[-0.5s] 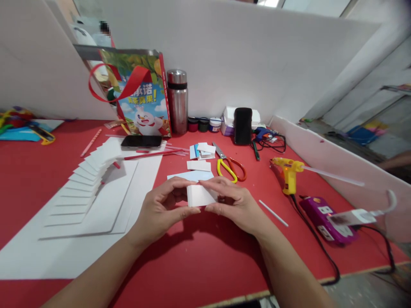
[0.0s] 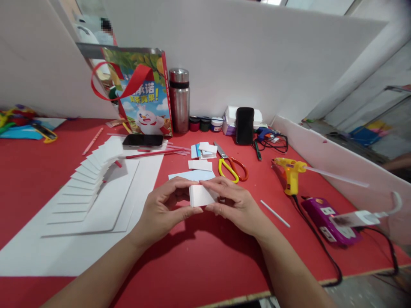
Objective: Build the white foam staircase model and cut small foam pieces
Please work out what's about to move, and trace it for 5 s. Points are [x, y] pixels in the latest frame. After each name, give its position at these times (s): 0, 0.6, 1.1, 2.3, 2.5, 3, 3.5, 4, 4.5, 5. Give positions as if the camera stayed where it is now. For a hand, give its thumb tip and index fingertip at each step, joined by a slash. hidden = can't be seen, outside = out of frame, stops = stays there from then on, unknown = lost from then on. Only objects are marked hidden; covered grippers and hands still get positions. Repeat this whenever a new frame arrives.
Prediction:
small white foam pieces stacked together: [204, 195] [204, 195] [204, 194] [202, 191] [200, 192] [198, 192] [202, 199] [202, 209] [201, 213] [200, 215]
left hand: [200, 211]/[199, 185] [200, 210]/[199, 185] [198, 207]/[198, 180] [195, 198]/[192, 172] [194, 193]/[192, 178] [192, 190]/[191, 185] [196, 194]/[195, 188] [201, 217]/[203, 216] [205, 217]/[207, 211] [202, 219]/[204, 214]
right hand: [208, 206]/[201, 183] [208, 206]/[200, 184] [208, 204]/[200, 183] [212, 197]/[200, 182] [212, 198]/[200, 183] [208, 199]/[211, 181] [211, 193]/[222, 202] [207, 204]/[215, 209] [207, 206]/[214, 215] [229, 217]/[234, 205]

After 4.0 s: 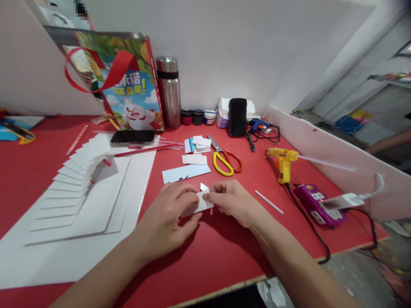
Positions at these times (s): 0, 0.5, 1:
right hand: [203, 198]/[211, 202] [202, 199]/[210, 208] [225, 208]/[229, 197]

